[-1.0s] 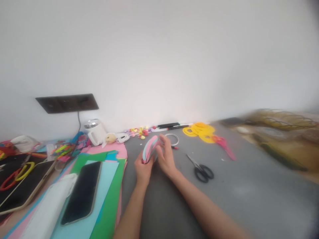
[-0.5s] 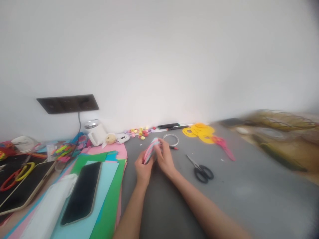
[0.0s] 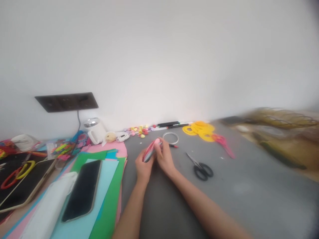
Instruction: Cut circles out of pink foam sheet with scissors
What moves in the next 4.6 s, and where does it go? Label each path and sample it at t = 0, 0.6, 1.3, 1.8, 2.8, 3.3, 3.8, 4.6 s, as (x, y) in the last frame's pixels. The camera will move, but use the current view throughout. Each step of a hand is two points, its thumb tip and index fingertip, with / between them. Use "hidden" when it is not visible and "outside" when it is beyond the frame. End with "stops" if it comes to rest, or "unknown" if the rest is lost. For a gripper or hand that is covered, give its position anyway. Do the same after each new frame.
stack of pink and blue circles: (151, 150) (149, 151) (146, 154) (149, 152) (153, 150) (157, 152) (155, 152) (158, 151)
right hand: (156, 145)/(156, 138) (153, 149)/(153, 139) (149, 153)/(147, 144) (153, 149)/(152, 141) (146, 157)/(153, 141) (148, 157)/(156, 141) (146, 158)/(155, 141) (154, 146)/(158, 141)

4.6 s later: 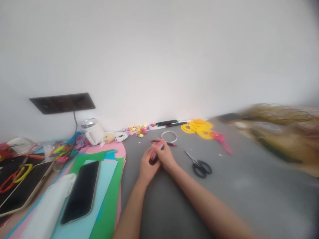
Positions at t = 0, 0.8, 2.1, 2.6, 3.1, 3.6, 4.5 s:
stack of pink and blue circles: (156, 150) (160, 159) (157, 157) (155, 156) (155, 157) (156, 155) (154, 157)
left hand: (160, 158)/(158, 146) (172, 173)/(153, 142) (167, 165)/(153, 143) (167, 164)/(151, 143) (169, 166)/(151, 143) (171, 169)/(151, 142) (166, 162)/(148, 143)
right hand: (152, 145)/(156, 140) (157, 148)/(149, 152) (155, 157)/(151, 158) (152, 159)/(149, 159) (154, 156)/(148, 155) (153, 156)/(150, 155) (159, 150)/(147, 153)

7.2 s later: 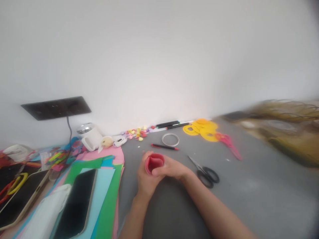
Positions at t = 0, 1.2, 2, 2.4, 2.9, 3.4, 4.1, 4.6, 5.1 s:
stack of pink and blue circles: (155, 164) (140, 161) (142, 161) (142, 158) (142, 159) (142, 159) (145, 159) (146, 161) (148, 159)
left hand: (165, 169)/(151, 154) (140, 160)/(134, 148) (136, 162)/(140, 149) (137, 163)/(145, 149) (141, 159)/(145, 150) (144, 157)/(145, 150) (147, 159)/(145, 149) (148, 161)/(146, 149) (152, 163)/(145, 149)
right hand: (151, 175)/(148, 167) (148, 165)/(146, 156) (152, 159)/(150, 154) (147, 166)/(146, 155) (147, 163)/(146, 156) (148, 163)/(147, 156) (154, 151)/(155, 157) (153, 154)/(155, 160) (152, 157)/(156, 157)

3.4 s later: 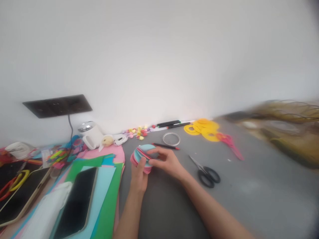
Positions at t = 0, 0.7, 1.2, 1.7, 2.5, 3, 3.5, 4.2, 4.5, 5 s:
stack of pink and blue circles: (143, 158) (145, 157) (147, 160) (149, 157) (148, 157) (145, 157) (147, 161) stops
left hand: (144, 156)/(145, 148) (148, 158)/(146, 148) (149, 160)/(146, 148) (153, 162)/(146, 148) (149, 159)/(142, 146) (143, 157)/(141, 147) (139, 157)/(145, 151) (141, 154)/(145, 149) (136, 154)/(143, 149) (135, 154)/(143, 148)
right hand: (149, 162)/(147, 155) (155, 150)/(156, 156) (154, 152)/(156, 159) (153, 156)/(157, 156) (155, 152)/(155, 156) (157, 149)/(155, 154) (154, 151)/(153, 157) (149, 161)/(147, 157) (146, 169)/(144, 159) (147, 168)/(145, 157)

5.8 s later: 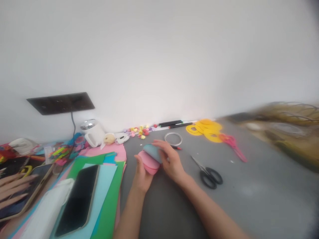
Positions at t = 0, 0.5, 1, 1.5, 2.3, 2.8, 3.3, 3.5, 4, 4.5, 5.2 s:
left hand: (135, 153)/(150, 146) (133, 154)/(148, 146) (140, 152)/(152, 148) (146, 153)/(151, 149) stops
right hand: (161, 151)/(153, 145) (148, 167)/(146, 153) (155, 154)/(150, 149) (155, 153)/(151, 148) (161, 144)/(155, 146) (153, 159)/(153, 147) (159, 148)/(152, 145) (161, 148)/(153, 145) (153, 159)/(152, 146) (160, 148)/(152, 142) (157, 153)/(150, 148)

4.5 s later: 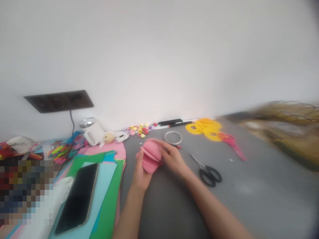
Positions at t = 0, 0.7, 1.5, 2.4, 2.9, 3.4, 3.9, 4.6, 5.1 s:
light blue circle: hidden hidden (151, 155) (152, 154) (152, 149) (165, 140) (156, 143) (155, 140) (158, 134)
left hand: (143, 149)/(149, 145) (143, 150)/(150, 146) (143, 149)/(149, 146) (143, 150)/(147, 149) (141, 151)/(145, 144) (138, 150)/(144, 144) stops
right hand: (159, 147)/(152, 141) (156, 151)/(150, 146) (159, 151)/(150, 149) (156, 152)/(155, 154) (158, 149)/(156, 152) (170, 139)/(164, 138) (166, 146)/(163, 144) (158, 150)/(158, 139) (159, 148)/(160, 138)

